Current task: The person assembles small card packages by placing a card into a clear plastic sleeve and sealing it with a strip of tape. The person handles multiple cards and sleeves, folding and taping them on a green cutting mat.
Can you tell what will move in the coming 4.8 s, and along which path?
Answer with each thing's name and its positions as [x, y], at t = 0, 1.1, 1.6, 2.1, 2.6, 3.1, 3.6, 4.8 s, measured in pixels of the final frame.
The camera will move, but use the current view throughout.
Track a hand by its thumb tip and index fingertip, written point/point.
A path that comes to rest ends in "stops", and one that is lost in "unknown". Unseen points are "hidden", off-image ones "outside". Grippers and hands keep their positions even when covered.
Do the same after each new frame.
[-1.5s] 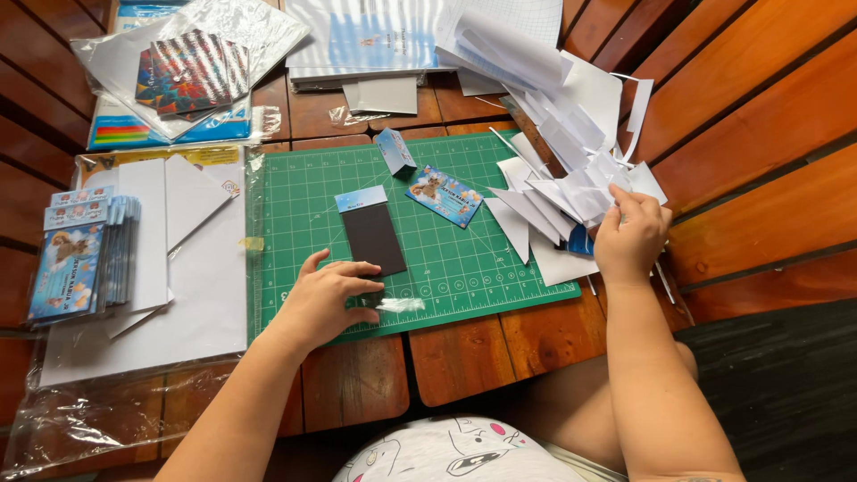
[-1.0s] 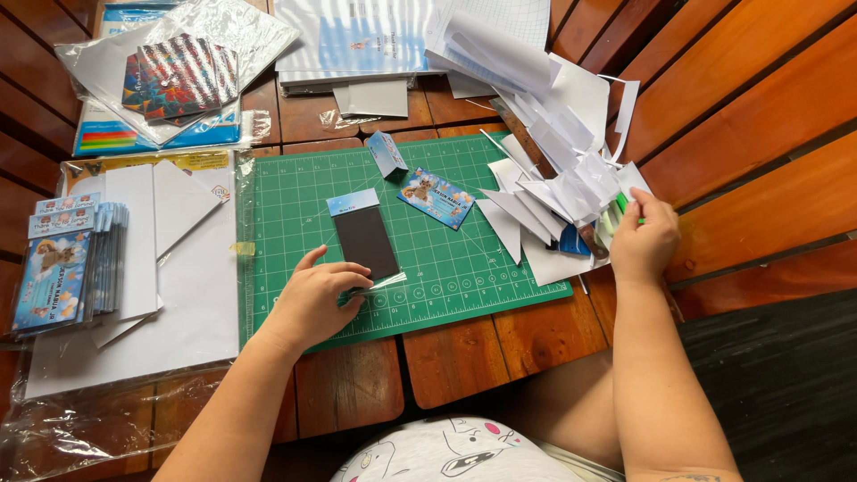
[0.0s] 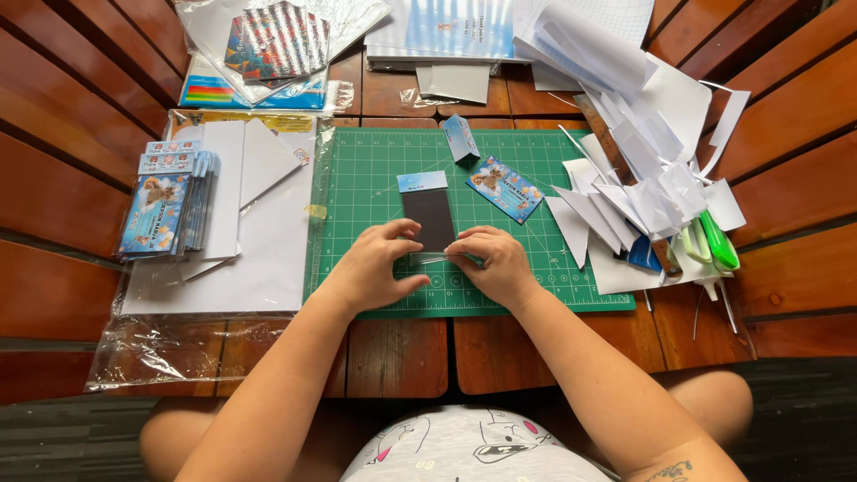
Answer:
left hand: [424, 281]/[422, 252] [420, 252]/[404, 226] [418, 251]/[414, 230] [420, 251]/[419, 233] [420, 252]/[423, 244] [419, 251]/[418, 236] [419, 253]/[413, 230] [396, 224]/[417, 211]
right hand: [448, 257]/[448, 256] [453, 247]/[462, 224] [452, 246]/[456, 244] [455, 244]/[450, 240] [454, 242]/[450, 238] [454, 243]/[451, 238] [454, 243]/[449, 234] [465, 227]/[456, 212]

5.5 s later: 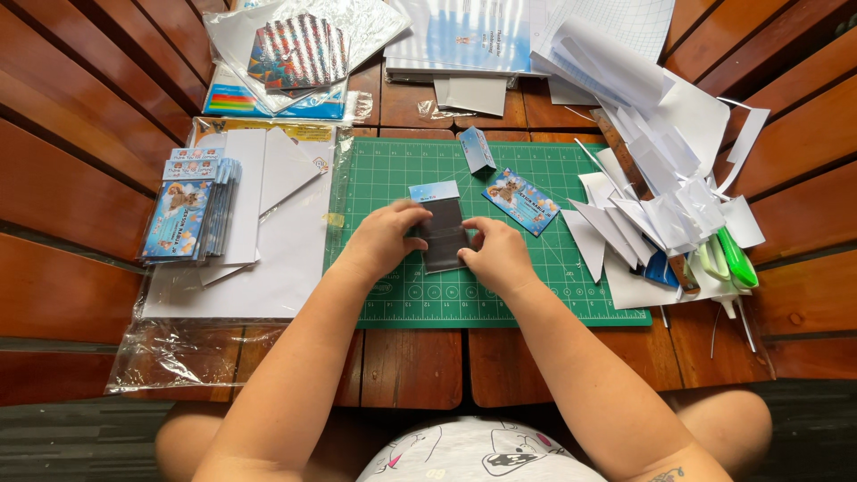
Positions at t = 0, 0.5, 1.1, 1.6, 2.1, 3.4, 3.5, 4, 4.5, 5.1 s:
left hand: [427, 247]/[429, 217] [435, 262]/[407, 232] [428, 255]/[412, 238] [423, 245]/[414, 236] [430, 241]/[425, 245] [438, 266]/[425, 236] [437, 265]/[422, 232] [438, 266]/[420, 252] [435, 265]/[423, 253] [436, 267]/[438, 257]
right hand: [462, 252]/[464, 226] [455, 214]/[436, 205] [458, 216]/[445, 214] [462, 219]/[444, 214] [455, 220]/[436, 224] [463, 264]/[467, 260] [464, 263]/[468, 260] [462, 258]/[465, 257] [460, 258]/[465, 257] [461, 257]/[475, 246]

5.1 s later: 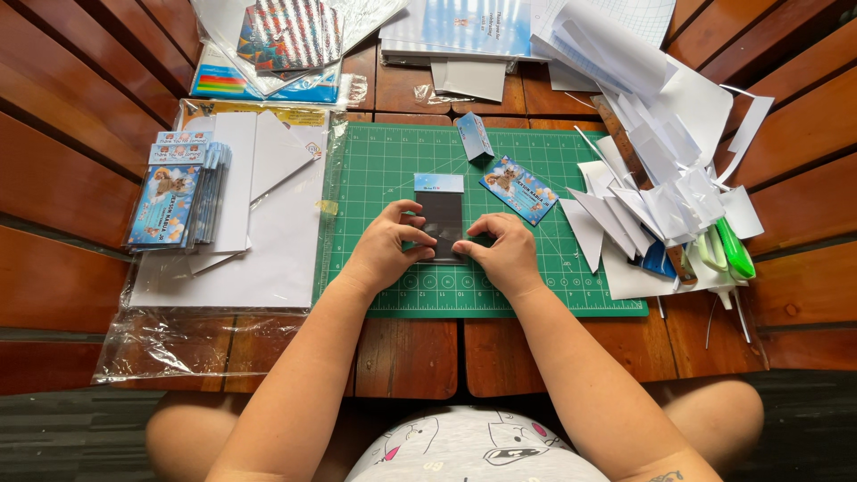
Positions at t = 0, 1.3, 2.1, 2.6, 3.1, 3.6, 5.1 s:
sleeved card with black back and blue header: [439, 218] [439, 218] [436, 209] [389, 195] [185, 179] [168, 189] [168, 189]
left hand: [432, 256]/[434, 245] [433, 259]/[435, 227] [482, 287]/[477, 234] [389, 222]/[389, 221] [214, 202]/[166, 183] [341, 136]/[336, 115] [339, 105]/[343, 108]
right hand: [458, 246]/[471, 235] [458, 249]/[452, 225] [433, 195]/[436, 171] [421, 155]/[408, 143] [581, 206]/[583, 200] [544, 271]/[542, 268] [546, 272]/[544, 271]

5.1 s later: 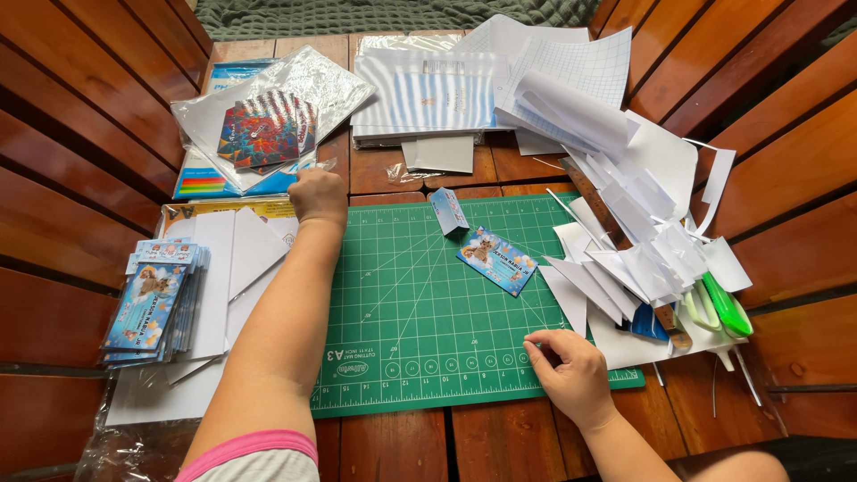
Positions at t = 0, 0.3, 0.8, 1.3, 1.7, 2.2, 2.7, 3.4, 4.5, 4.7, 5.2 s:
clear plastic sleeve: [319, 166] [341, 145] [420, 369] [362, 361] [373, 363] [386, 341] [345, 327] [313, 341] [397, 386] stops
folded blue header label: [449, 210] [449, 210] [449, 210] [449, 210] [449, 210] [449, 210] [449, 210] [442, 215] [443, 214] [446, 259] [468, 340]
left hand: [320, 188]/[324, 189] [357, 152]/[349, 161] [398, 271]/[386, 251] [297, 297]/[288, 296] [305, 302]/[296, 301] [390, 316]/[376, 311] [394, 317]/[385, 315] [376, 297]/[360, 296] [436, 251]/[419, 224] [447, 254]/[448, 255] [455, 307]/[456, 298]
right hand: [531, 346]/[528, 345] [526, 346]/[530, 346] [435, 328]/[433, 288] [459, 303]/[469, 295] [460, 298]/[468, 294] [430, 325]/[439, 324] [413, 350]/[413, 348] [458, 238]/[425, 195] [449, 181]/[445, 189] [456, 226]/[448, 220] [463, 306]/[462, 306]

